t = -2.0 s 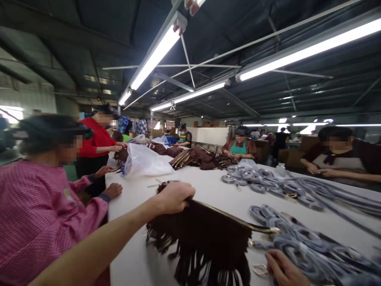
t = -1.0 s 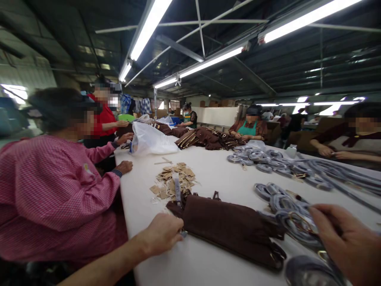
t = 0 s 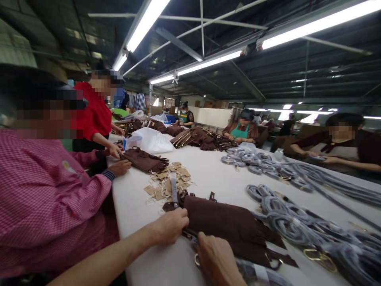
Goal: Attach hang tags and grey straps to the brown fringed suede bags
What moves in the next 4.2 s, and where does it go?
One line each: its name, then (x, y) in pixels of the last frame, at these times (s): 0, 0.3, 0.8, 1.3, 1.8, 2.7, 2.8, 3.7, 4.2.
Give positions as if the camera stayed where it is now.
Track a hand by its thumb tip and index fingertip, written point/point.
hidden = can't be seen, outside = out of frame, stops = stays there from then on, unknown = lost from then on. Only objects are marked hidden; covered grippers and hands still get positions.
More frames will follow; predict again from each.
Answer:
brown fringed suede bag: (227, 226) (215, 216) (215, 210) (221, 217) (218, 217) stops
coiled grey strap: (262, 275) (274, 273) stops
left hand: (180, 230)/(185, 231) (180, 222)/(185, 225) (206, 225)/(208, 228) (210, 203)/(209, 208) (205, 204)/(201, 208) (204, 201)/(200, 205) (204, 201)/(199, 205) (202, 224)/(210, 222) (202, 216)/(202, 218)
right hand: (205, 242)/(201, 245) (278, 248)/(276, 255) (279, 237)/(272, 239) (241, 232)/(235, 234) (215, 225)/(220, 240) (206, 215)/(210, 224) (207, 215)/(210, 223) (208, 215)/(212, 226) (212, 226)/(209, 220)

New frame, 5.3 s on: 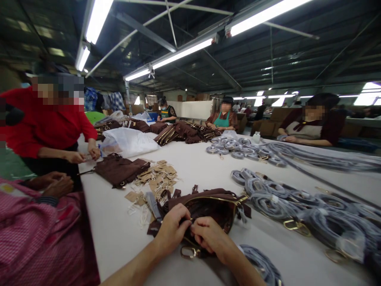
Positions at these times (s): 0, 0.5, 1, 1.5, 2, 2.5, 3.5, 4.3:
left hand: (186, 223)/(188, 225) (187, 222)/(195, 222) (184, 223)/(188, 223) (192, 215)/(188, 217) (193, 223)/(188, 216) (192, 224)/(191, 216) (191, 229)/(190, 226) (187, 229)/(190, 226)
right hand: (191, 227)/(194, 236) (186, 226)/(195, 236) (194, 220)/(197, 222) (195, 220)/(199, 220) (196, 216)/(197, 221) (195, 218)/(194, 222) (194, 225)/(195, 235) (197, 226)/(197, 238)

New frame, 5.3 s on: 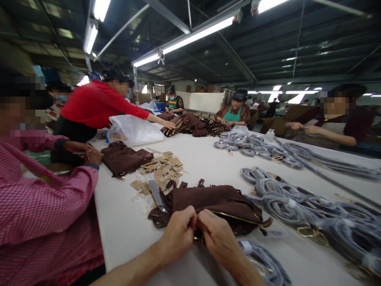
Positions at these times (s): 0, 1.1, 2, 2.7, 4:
coiled grey strap: (266, 264) (266, 264) (266, 264) (234, 237) hidden
left hand: (188, 229)/(193, 230) (189, 224)/(192, 227) (197, 217)/(204, 220) (193, 196)/(202, 198) (197, 245)/(210, 248)
right hand: (202, 223)/(200, 233) (200, 221)/(200, 232) (237, 231)/(237, 241) (238, 260)/(218, 240) (238, 256)/(226, 255)

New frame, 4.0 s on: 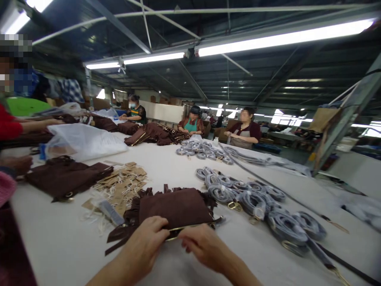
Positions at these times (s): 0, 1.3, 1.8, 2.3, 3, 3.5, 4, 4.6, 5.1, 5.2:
brown fringed suede bag: (173, 211) (169, 214) (167, 216) (174, 211) (170, 207) (173, 199) (176, 192) (167, 201) (172, 210) (175, 210)
left hand: (157, 240)/(168, 239) (211, 220)/(210, 210) (206, 226)/(207, 215) (135, 239)/(144, 229) (117, 243)/(124, 235) unknown
right hand: (189, 237)/(181, 240) (212, 212)/(215, 219) (213, 213)/(212, 218) (219, 212)/(216, 219) (153, 202)/(152, 198) unknown

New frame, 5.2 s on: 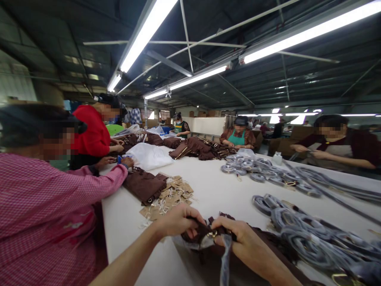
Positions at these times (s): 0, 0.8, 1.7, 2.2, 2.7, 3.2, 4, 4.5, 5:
brown fringed suede bag: (238, 253) (238, 248) (246, 280) (246, 280) (246, 280) outside (237, 270) (240, 260) (250, 255)
kraft hang tag with white string: hidden hidden (174, 213) (211, 218) (222, 234) (215, 265) outside outside (228, 271)
left hand: (197, 229)/(208, 232) (171, 237)/(184, 237) (176, 204)/(170, 204) (202, 231)/(207, 243) (193, 247)/(190, 248) outside (223, 265)/(219, 264) (217, 230)/(213, 224) (212, 224)/(209, 223)
right hand: (218, 240)/(212, 238) (227, 283)/(210, 269) unknown

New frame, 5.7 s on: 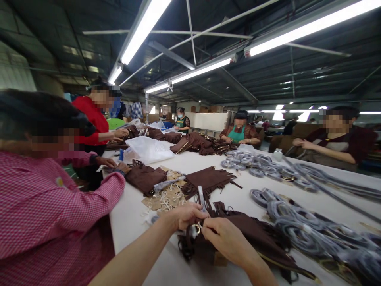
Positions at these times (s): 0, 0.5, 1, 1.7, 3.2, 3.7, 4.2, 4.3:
brown fringed suede bag: (241, 242) (196, 215) (222, 224) (222, 224) (223, 247) (227, 225) (224, 222) (230, 224)
kraft hang tag with white string: (220, 257) (214, 250) (209, 242) outside (226, 275) (198, 248) (203, 236) (207, 239)
left hand: (211, 220)/(205, 215) (206, 230)/(210, 220) (205, 247)/(202, 244) (193, 249)/(197, 282) (193, 265)/(192, 269) (191, 205)/(189, 216) (192, 212)/(190, 215) (192, 213)/(191, 216)

